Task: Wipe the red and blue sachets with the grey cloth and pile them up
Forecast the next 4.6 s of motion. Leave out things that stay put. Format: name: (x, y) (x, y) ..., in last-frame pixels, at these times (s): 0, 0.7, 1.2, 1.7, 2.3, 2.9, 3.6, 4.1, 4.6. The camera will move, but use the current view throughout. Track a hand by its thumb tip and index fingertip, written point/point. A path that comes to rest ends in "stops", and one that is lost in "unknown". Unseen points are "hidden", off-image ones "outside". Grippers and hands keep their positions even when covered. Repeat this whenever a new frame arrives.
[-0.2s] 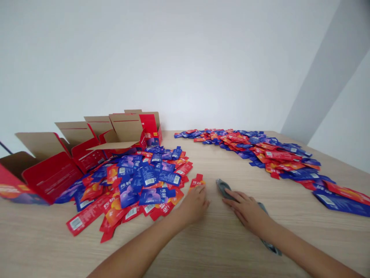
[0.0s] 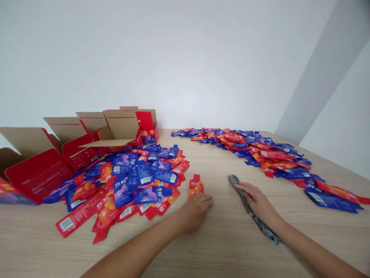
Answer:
grey cloth: (251, 210) (230, 202) (235, 206) (230, 208) (231, 205) (230, 205) (236, 210) stops
red sachet: (196, 189) (212, 215) (204, 198) (200, 204) (191, 192) (143, 163) stops
left hand: (205, 210)/(214, 201) (209, 223)/(213, 208) (202, 202)/(206, 198) (202, 198)/(201, 199) (188, 188)/(189, 192) (197, 182)/(198, 180) (210, 198)/(208, 184) (208, 197)/(209, 183) (203, 191)/(208, 182)
right hand: (245, 193)/(232, 187) (222, 211)/(206, 197) (232, 198)/(218, 185) (220, 217)/(203, 199) (227, 211)/(210, 196) (228, 210)/(211, 194) (238, 159)/(236, 155) (234, 153)/(232, 154) (213, 186)/(208, 179)

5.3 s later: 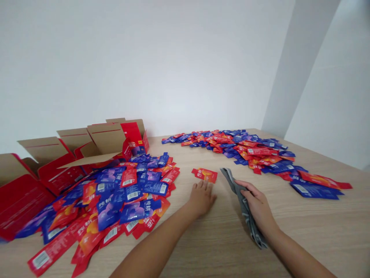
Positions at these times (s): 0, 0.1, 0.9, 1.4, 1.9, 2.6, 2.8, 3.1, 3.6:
grey cloth: (244, 205) (243, 206) (234, 207) (238, 205) (226, 210) (233, 204) (233, 204) (232, 206) (234, 209)
red sachet: (205, 175) (206, 176) (214, 207) (219, 206) (207, 204) (156, 183) (131, 176) (135, 172) (141, 167)
left hand: (217, 198)/(213, 187) (220, 203)/(217, 190) (213, 214)/(213, 207) (214, 212)/(213, 207) (202, 202)/(207, 211) (151, 184)/(152, 195) (129, 178)/(135, 186) (171, 206)/(170, 200) (178, 217)/(182, 220)
right hand: (242, 190)/(235, 182) (241, 190)/(234, 181) (225, 210)/(212, 199) (230, 206)/(216, 197) (219, 215)/(202, 200) (227, 210)/(211, 197) (227, 208)/(211, 197) (229, 212)/(211, 203) (228, 215)/(210, 205)

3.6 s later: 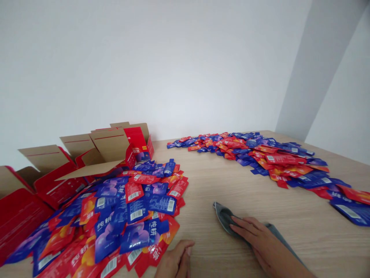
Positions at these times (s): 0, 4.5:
heap of red and blue sachets: (271, 157) (235, 150)
left hand: (191, 247)/(195, 246) (189, 139)/(186, 140)
right hand: (254, 244)/(229, 227) (220, 141)/(222, 138)

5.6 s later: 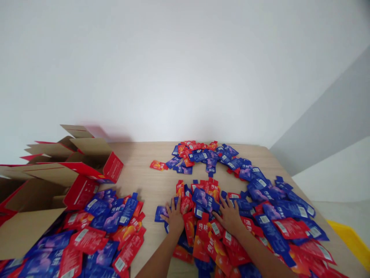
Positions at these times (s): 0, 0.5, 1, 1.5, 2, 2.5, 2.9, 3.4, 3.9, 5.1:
heap of red and blue sachets: (231, 216) (233, 222) (214, 167) (204, 170) (220, 202) (217, 185) (220, 189) (227, 203) (244, 235) (244, 223)
left hand: (185, 206)/(180, 196) (167, 223)/(171, 216) (168, 163)/(165, 158) (182, 170)/(180, 163) (188, 196)/(189, 199) (187, 149)/(184, 143) (191, 151)/(189, 145) (193, 177)/(194, 168) (196, 205)/(198, 194) (253, 191)/(246, 178)
right hand: (213, 212)/(214, 200) (222, 237)/(215, 226) (189, 149)/(191, 143) (184, 158)/(187, 151) (191, 188)/(191, 183) (212, 146)/(216, 141) (210, 152)/(213, 145) (208, 173)/(209, 165) (213, 206)/(208, 198) (257, 191)/(262, 184)

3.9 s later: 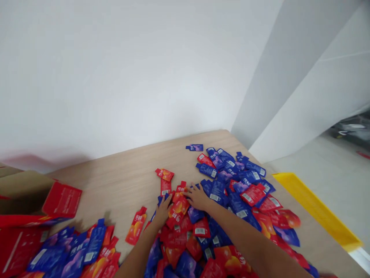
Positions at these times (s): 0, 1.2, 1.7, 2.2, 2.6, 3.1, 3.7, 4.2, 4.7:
heap of red and blue sachets: (217, 216) (218, 203) (227, 254) (222, 262) outside outside (184, 239) (202, 258) outside
left hand: (171, 207)/(173, 195) (219, 174)/(214, 164) (223, 196)/(219, 189) outside outside outside (140, 270)/(133, 248) (170, 273)/(164, 247) outside
right hand: (187, 201)/(182, 195) (223, 172)/(227, 165) (226, 191)/(223, 184) (217, 218)/(208, 203) outside outside (155, 190)/(160, 177) (165, 203)/(167, 191) outside

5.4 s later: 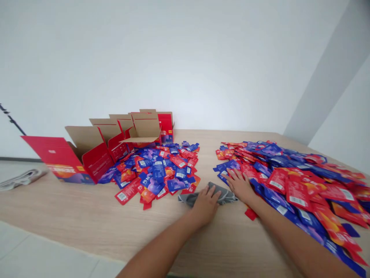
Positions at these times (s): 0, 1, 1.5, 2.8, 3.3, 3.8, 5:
grey cloth: (208, 195) (226, 189) (234, 183) (224, 192) (223, 201) (231, 178) (225, 186)
blue sachet: hidden hidden hidden (239, 178) (240, 177) (212, 184) (210, 184)
left hand: (219, 205)/(221, 192) (230, 205)/(233, 179) (252, 194)/(247, 173) (175, 162)/(176, 154) (230, 181)/(233, 178) (209, 194)/(207, 184) (203, 186)/(206, 188)
right hand: (228, 182)/(222, 175) (282, 228)/(276, 205) (286, 211)/(278, 196) (219, 200)/(214, 196) (220, 212)/(208, 203) (233, 185)/(225, 175) (226, 190)/(215, 178)

